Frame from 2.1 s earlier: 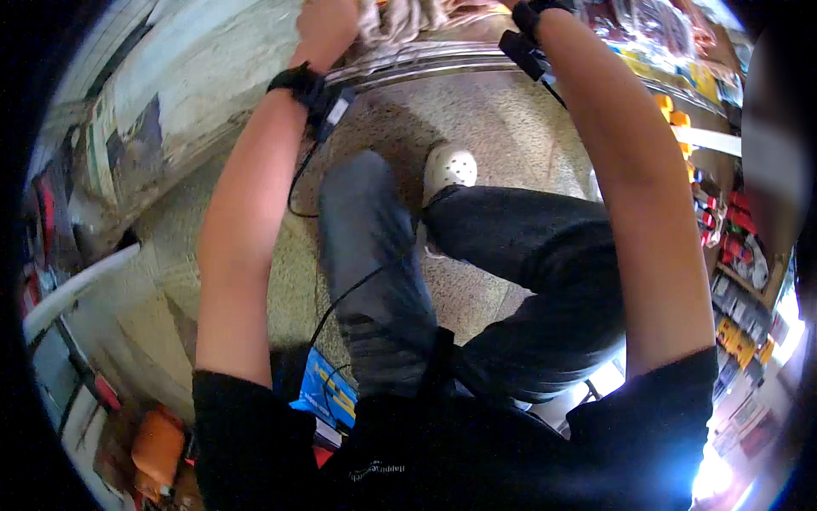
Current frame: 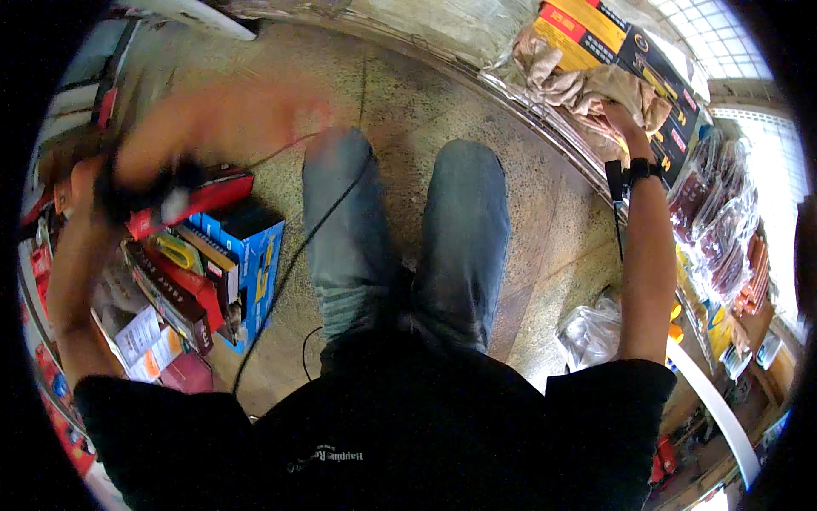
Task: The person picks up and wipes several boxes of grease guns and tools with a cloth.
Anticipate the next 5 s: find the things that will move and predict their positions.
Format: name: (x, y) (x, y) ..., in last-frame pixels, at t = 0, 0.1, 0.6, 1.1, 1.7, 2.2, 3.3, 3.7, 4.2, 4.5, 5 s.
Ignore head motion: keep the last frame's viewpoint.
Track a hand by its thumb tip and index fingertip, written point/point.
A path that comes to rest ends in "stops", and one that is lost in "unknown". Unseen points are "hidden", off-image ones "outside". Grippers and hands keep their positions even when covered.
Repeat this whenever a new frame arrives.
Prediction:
beige cloth: (594, 87) (582, 78) (579, 76) (576, 80) (570, 78) (571, 78) (574, 77) (566, 86) (566, 73) (581, 77) (573, 77)
left hand: (327, 179)/(337, 147) (292, 312)/(301, 266) (267, 208)/(299, 196) unknown
right hand: (600, 100)/(602, 109) (587, 92)/(589, 101) (581, 91)/(583, 98) (580, 94)/(581, 101) (573, 87)/(573, 93) (571, 85)/(570, 90) (580, 90)/(576, 92) (580, 91)/(575, 91) (570, 79)/(564, 78) (579, 85)/(582, 75) (571, 90)/(587, 70)

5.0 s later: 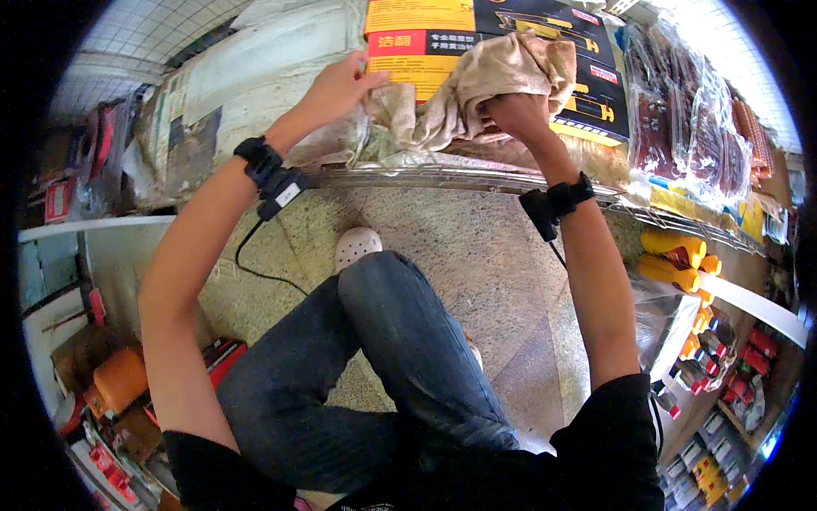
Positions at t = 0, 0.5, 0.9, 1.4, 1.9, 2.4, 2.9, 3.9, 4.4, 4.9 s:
beige cloth: (475, 82) (559, 115) (540, 109) (559, 107) (558, 46) hidden hidden outside (335, 48) outside
black and yellow grease gun box: (492, 69) (518, 74) (498, 71) (505, 65) (455, 23) outside outside outside (198, 28) outside
left hand: (386, 78)/(372, 67) (398, 49)/(393, 35) (385, 66)/(387, 72) (378, 70)/(382, 67) (342, 61)/(340, 28) unknown
right hand: (482, 98)/(485, 64) (625, 105)/(630, 115) (608, 107)/(614, 102) (652, 96)/(668, 110) (673, 35)/(690, 41) unknown

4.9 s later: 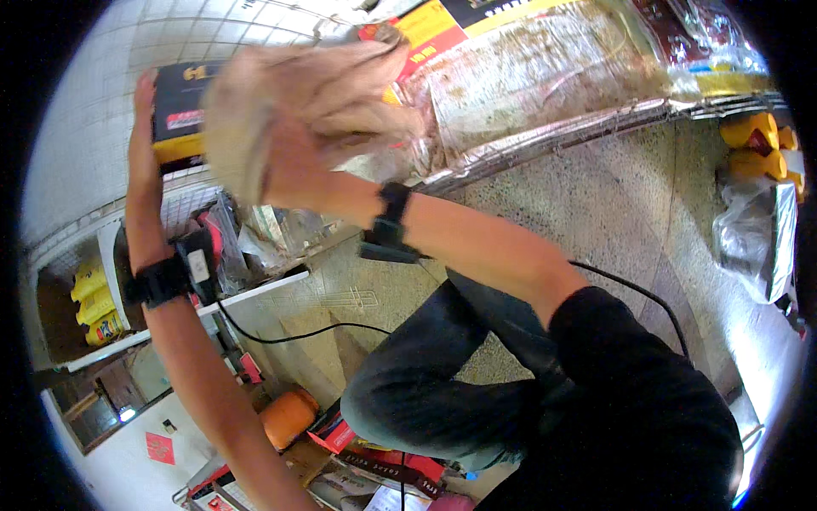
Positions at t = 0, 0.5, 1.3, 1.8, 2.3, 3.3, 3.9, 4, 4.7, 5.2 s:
beige cloth: (300, 100) (411, 107) (342, 84) (394, 57) (402, 44) (532, 79) (525, 86) (524, 80) stops
black and yellow grease gun box: (211, 112) (272, 128) (281, 186) (282, 158) (324, 137) (306, 133) (303, 151) (287, 169) (309, 425) (388, 412)
left hand: (142, 85)/(155, 74) (139, 128)/(139, 111) (218, 248)/(146, 209) (180, 178)/(105, 134) (177, 131)/(122, 124) (194, 161)/(144, 161) (246, 223)/(183, 219) (240, 241)/(177, 251) (290, 496)/(263, 499) (361, 450)/(340, 461)
right hand: (299, 124)/(274, 108) (382, 138)/(381, 127) (275, 124)/(273, 116) (367, 72)/(368, 66) (396, 70)/(401, 72) (497, 108)/(498, 101) (486, 111)/(488, 103) (488, 107)/(491, 102) (489, 115)/(476, 105) (506, 113)/(489, 104)

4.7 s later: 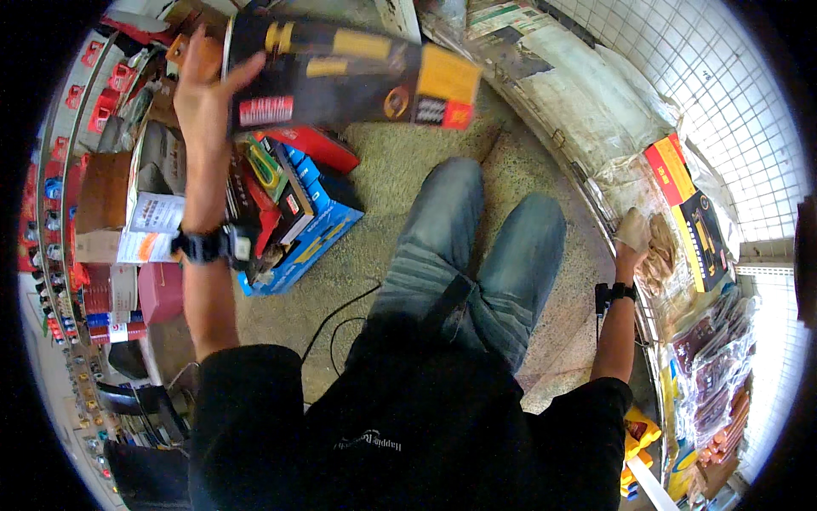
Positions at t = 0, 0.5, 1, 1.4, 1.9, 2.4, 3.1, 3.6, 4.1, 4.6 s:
beige cloth: (651, 248) (646, 247) (648, 247) (649, 248) (647, 242) (650, 249) (673, 271) (668, 273) (668, 273) (682, 333)
black and yellow grease gun box: (351, 79) (318, 170) (320, 169) (318, 175) (367, 179) stops
black and yellow grease gun box: (687, 212) (687, 212) (687, 212) (687, 212) (687, 212) (687, 212) (687, 212) (681, 208) (678, 211) (664, 232)
left hand: (261, 61)/(224, 29) (280, 152)/(252, 131) (278, 154)/(260, 142) (271, 160)/(254, 151) (363, 131)/(366, 115) (456, 124)/(459, 122) (640, 116)/(636, 121) (660, 137)/(649, 139) (656, 140)/(638, 146) (637, 160)/(629, 169)
right hand: (626, 221)/(633, 212) (619, 231)/(626, 219) (620, 225)/(624, 221) (620, 224)/(623, 222) (622, 220)/(624, 219) (618, 221)/(620, 221) (695, 272)/(698, 280) (699, 286)/(702, 289) (699, 289)/(700, 292) (680, 323)/(694, 316)

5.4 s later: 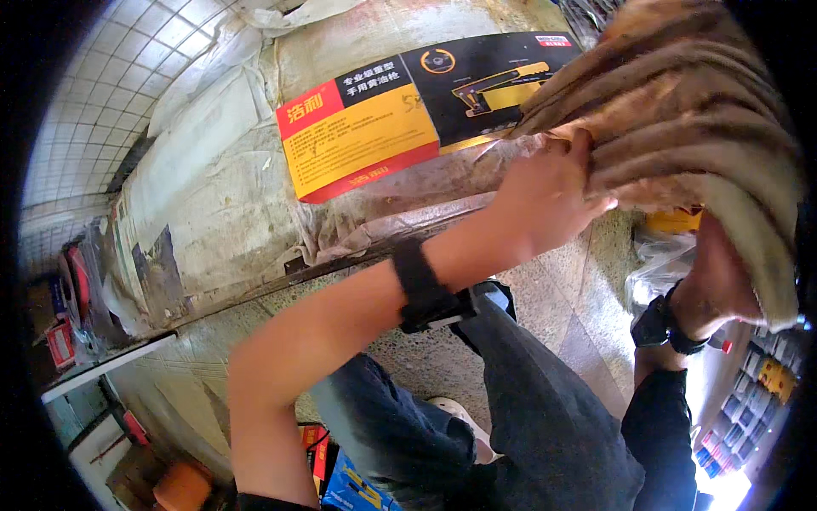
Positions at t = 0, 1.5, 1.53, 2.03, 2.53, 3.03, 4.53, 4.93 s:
beige cloth: (677, 121) (486, 88) (471, 89) (401, 124) (525, 96) (347, 107) (432, 104) (425, 104)
left hand: (600, 197)/(579, 139) (407, 150)/(404, 127) (398, 154)/(395, 133) (360, 199)/(368, 177) (470, 148)/(463, 129) (314, 174)/(312, 161) (353, 181)/(325, 137) (350, 183)/(315, 136)
right hand: (635, 183)/(621, 140) (476, 99)/(474, 77) (457, 107)/(453, 86) (371, 165)/(342, 144) (514, 104)/(509, 54) (338, 128)/(305, 113) (454, 156)/(456, 76) (442, 155)/(448, 84)

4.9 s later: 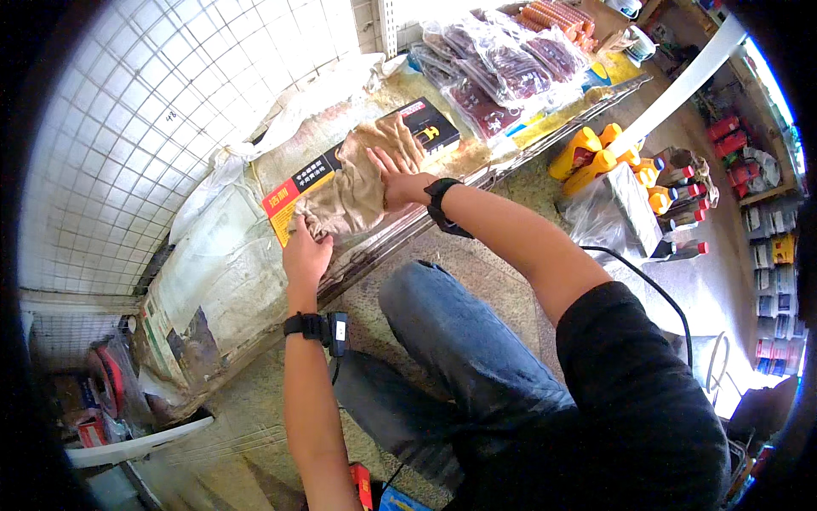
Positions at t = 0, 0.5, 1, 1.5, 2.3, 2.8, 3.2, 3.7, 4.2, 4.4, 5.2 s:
beige cloth: (357, 179) (358, 180) (350, 192) (357, 194) (356, 193) (441, 141) (438, 149) (448, 150) (452, 148) (447, 155) (459, 144)
black and yellow grease gun box: (360, 169) (360, 169) (360, 169) (360, 169) (360, 169) (348, 177) (362, 168) (364, 166) (369, 163) (365, 169) (365, 139)
left hand: (326, 238)/(299, 215) (326, 240)/(301, 215) (322, 233)/(302, 218) (321, 222)/(303, 221) (217, 225)/(218, 219) (272, 215)/(282, 227) (285, 215)/(292, 230) (276, 218)/(286, 229) (283, 211)/(301, 221) (280, 213)/(294, 220) (289, 187)/(295, 195)
right hand: (380, 208)/(369, 162) (378, 203)/(372, 167) (372, 201)/(361, 171) (383, 189)/(372, 154) (381, 184)/(375, 152) (488, 65)/(475, 60) (430, 109)/(450, 86) (438, 110)/(453, 104) (447, 103)/(458, 100) (447, 104)/(458, 99) (454, 91)/(465, 92)

